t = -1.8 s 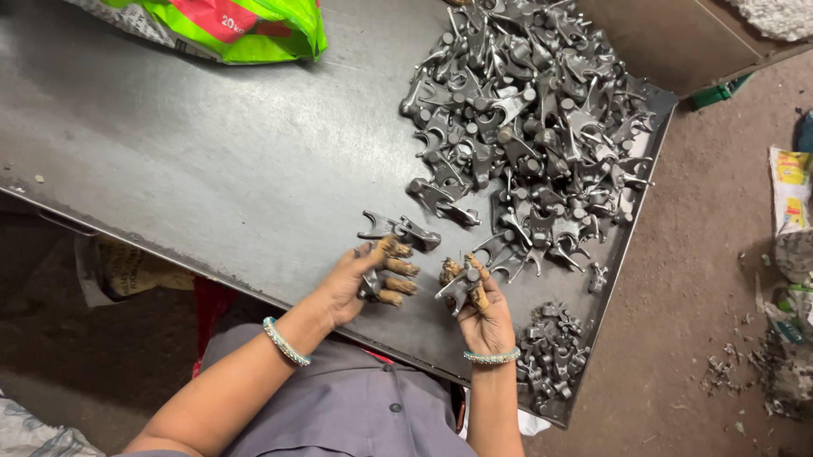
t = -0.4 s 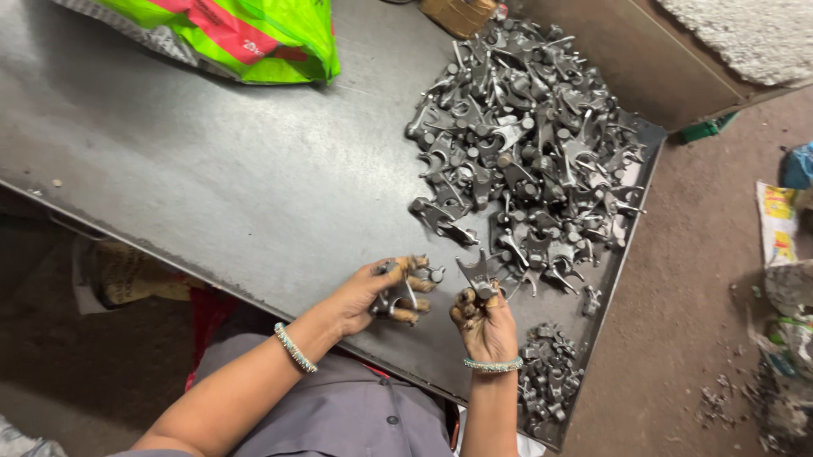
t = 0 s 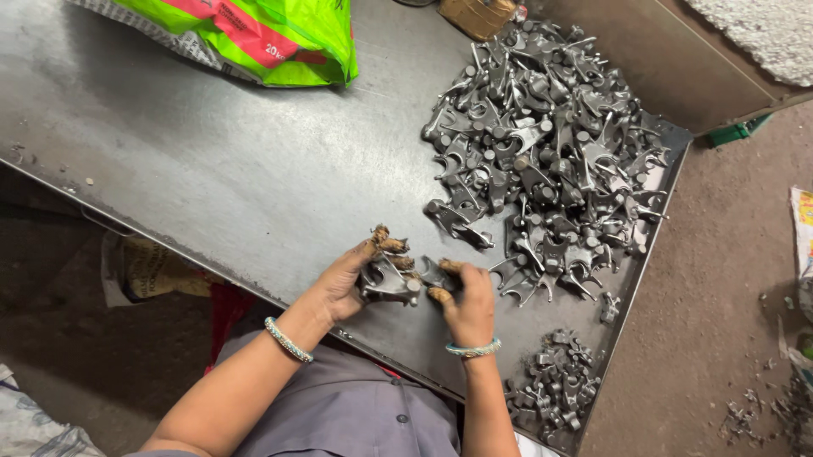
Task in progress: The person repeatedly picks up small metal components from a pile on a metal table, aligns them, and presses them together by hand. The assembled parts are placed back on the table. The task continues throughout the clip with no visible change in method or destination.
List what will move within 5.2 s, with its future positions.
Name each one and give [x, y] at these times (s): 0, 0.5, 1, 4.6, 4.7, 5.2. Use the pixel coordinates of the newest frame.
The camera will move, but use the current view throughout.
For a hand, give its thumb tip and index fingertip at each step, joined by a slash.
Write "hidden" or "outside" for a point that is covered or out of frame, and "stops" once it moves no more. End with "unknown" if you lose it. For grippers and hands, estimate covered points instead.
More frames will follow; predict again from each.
bunch of metal forks: [380, 282] [401, 300] [381, 296] hidden hidden hidden
grey metal shift fork: [395, 286] [420, 300] hidden hidden hidden hidden
grey metal shift fork: [441, 277] [477, 294] [413, 282] hidden hidden hidden
left hand: [376, 242]/[398, 245] [406, 263]/[426, 264] [393, 266]/[398, 257] [462, 225]/[454, 190] [469, 217]/[456, 190] [539, 151]/[546, 89]
right hand: [437, 291]/[450, 265] [502, 302]/[485, 295] [429, 280]/[430, 269] [450, 266]/[459, 244] [455, 280]/[464, 258] [453, 288]/[455, 276]

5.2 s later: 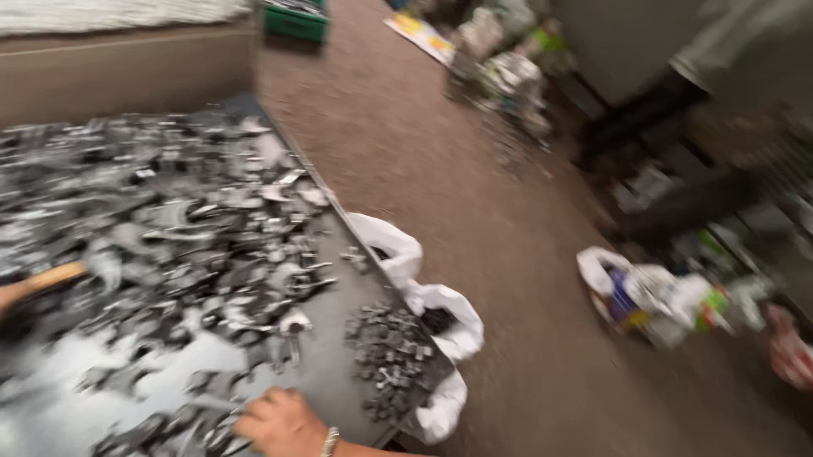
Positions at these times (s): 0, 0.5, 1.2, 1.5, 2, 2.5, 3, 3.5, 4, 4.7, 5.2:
grey metal shift fork: hidden hidden [267, 417] [262, 429] [283, 411] outside outside hidden hidden hidden hidden
grey metal shift fork: hidden hidden outside outside outside outside [276, 453] [291, 417] outside outside outside
grey metal shift fork: hidden hidden hidden hidden hidden outside outside outside [241, 456] [268, 446] outside
left hand: [146, 260]/[70, 213] [106, 299]/[42, 277] outside outside outside outside outside outside/[205, 454] outside outside outside
right hand: [245, 432]/[231, 424] [247, 428]/[241, 423] [273, 443]/[286, 383] [272, 444]/[277, 397] [305, 388]/[291, 400] outside/[235, 456] [284, 446]/[276, 421] [301, 416]/[294, 387] [272, 445]/[257, 413] [292, 418]/[279, 393] [229, 430]/[209, 400]

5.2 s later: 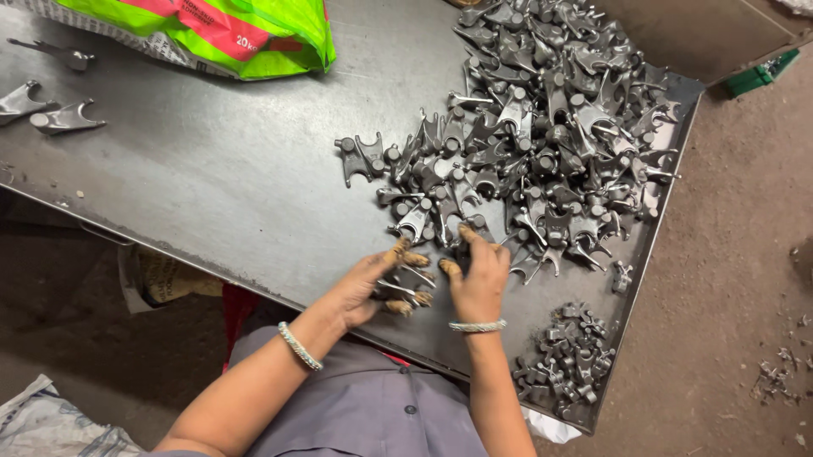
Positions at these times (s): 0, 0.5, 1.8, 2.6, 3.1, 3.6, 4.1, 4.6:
grey metal shift fork: [460, 254] [475, 288] hidden hidden hidden hidden hidden hidden
grey metal shift fork: [481, 235] [481, 235] [457, 275] hidden hidden hidden hidden hidden
shiny metal shift fork: [414, 221] [414, 221] [414, 223] [338, 198] [359, 237] [379, 277] [399, 316] [401, 310]
grey metal shift fork: [352, 160] [352, 160] [352, 160] [339, 159] [397, 230] [401, 235] stops
grey metal shift fork: hidden hidden hidden [430, 268] [451, 291] [463, 297] [454, 292] [450, 300]
left hand: [398, 251]/[418, 260] [404, 256]/[422, 257] [404, 237]/[408, 228] [368, 170]/[354, 145] [413, 232]/[396, 209] [422, 277]/[429, 278] [426, 270]/[436, 280] [423, 263]/[430, 278]
right hand: [450, 264]/[466, 236] [493, 294]/[491, 262] [468, 268]/[466, 249] [436, 288]/[440, 268] [439, 300]/[461, 276] [482, 307]/[498, 281] [469, 309]/[470, 291] [457, 323]/[462, 304]

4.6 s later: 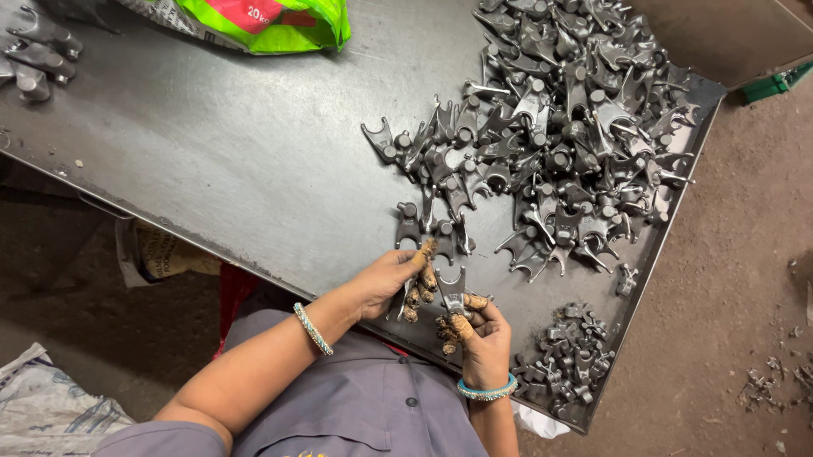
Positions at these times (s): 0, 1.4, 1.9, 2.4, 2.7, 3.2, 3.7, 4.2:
shiny metal shift fork: [401, 301] [367, 105] [394, 302] [393, 305] [362, 263] [369, 271] [377, 279] [391, 300]
grey metal shift fork: [408, 223] [408, 223] [408, 223] [408, 223] [408, 223] [433, 239] hidden hidden
grey metal shift fork: [452, 293] [460, 305] [460, 305] [460, 305] [472, 299] [495, 302] [405, 253] [413, 274]
grey metal shift fork: [462, 234] [465, 236] [479, 280] [408, 296] hidden hidden hidden hidden
grey metal shift fork: [445, 240] [445, 240] [445, 240] [445, 240] [445, 240] [445, 240] [458, 249] [476, 287]
left hand: [427, 254]/[432, 270] [392, 49]/[404, 47] [415, 263]/[427, 266] [423, 256]/[438, 263] [390, 227]/[390, 202] [418, 257]/[419, 238] [388, 224]/[412, 235] [409, 249]/[425, 256]
right hand: [458, 316]/[463, 298] [459, 258]/[480, 239] [507, 293]/[490, 278] [479, 315]/[493, 288] [472, 316]/[488, 294] [518, 309]/[504, 298] [446, 255]/[467, 227] [479, 301]/[494, 280]

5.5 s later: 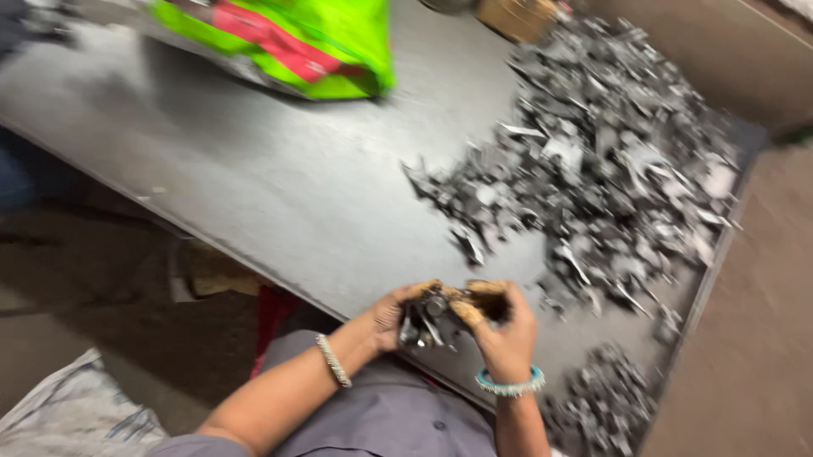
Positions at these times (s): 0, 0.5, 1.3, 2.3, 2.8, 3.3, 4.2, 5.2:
shiny metal shift fork: [417, 328] [184, 124] hidden hidden hidden hidden hidden hidden
grey metal shift fork: [467, 244] [467, 237] [500, 314] [419, 269] [439, 310] [366, 250] hidden hidden
grey metal shift fork: hidden hidden hidden [494, 243] [499, 306] [373, 242] hidden hidden
grey metal shift fork: hidden hidden hidden hidden hidden [503, 204] [481, 324] [619, 367]
shiny metal shift fork: [420, 180] [420, 180] [429, 187] [418, 233] stops
left hand: [422, 283]/[454, 288] [116, 101]/[160, 91] [449, 226]/[443, 165] [429, 236]/[451, 248] [458, 273]/[476, 285] [356, 201]/[391, 216] [407, 231]/[392, 195] [403, 278]/[395, 212]
right hand: [465, 302]/[478, 287] [464, 267]/[461, 247] [527, 324]/[509, 302] [503, 258]/[499, 234] [521, 317]/[527, 292] [508, 221]/[505, 189] [479, 338]/[492, 314] [597, 358]/[616, 349]

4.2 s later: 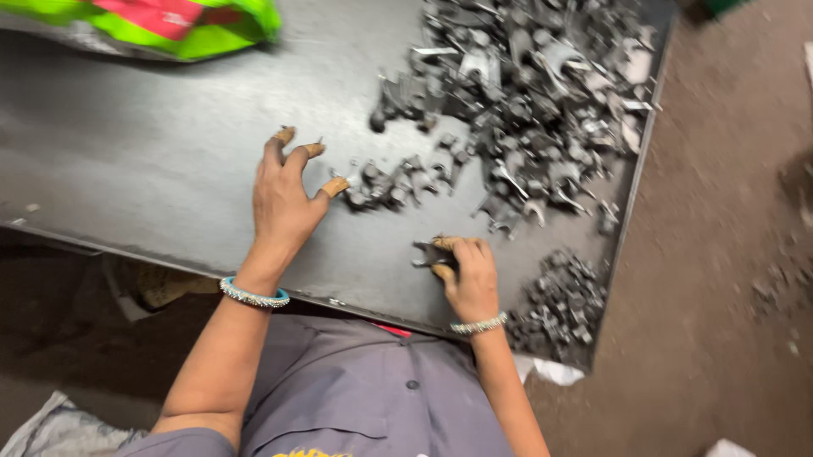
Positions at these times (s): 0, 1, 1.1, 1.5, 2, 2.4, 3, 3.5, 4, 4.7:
grey metal shift fork: [434, 255] [568, 261] hidden hidden hidden hidden hidden hidden hidden hidden
shiny metal shift fork: [352, 181] [352, 181] [352, 181] [359, 185] [397, 188] stops
grey metal shift fork: hidden hidden hidden [425, 208] [468, 245] [463, 231] [345, 226] [383, 274] [378, 283] [342, 247]
grey metal shift fork: hidden hidden hidden [385, 216] [385, 216] [385, 216] [399, 227] [415, 239] [437, 239] [665, 329]
left hand: [337, 180]/[310, 145] [345, 229]/[320, 163] [359, 228]/[335, 158] [375, 217]/[360, 155] [399, 208]/[398, 174] [401, 212]/[397, 202] [348, 184]/[367, 188] [417, 235]/[415, 240] [418, 233]/[423, 249] [371, 200]/[376, 194]
right hand: [436, 269]/[442, 243] [548, 259]/[563, 246] [468, 221]/[479, 189] [424, 224]/[428, 192] [478, 247]/[487, 226] [474, 234]/[474, 212] [419, 244]/[422, 221] [456, 253]/[464, 218] [449, 257]/[451, 232] [645, 309]/[650, 316]

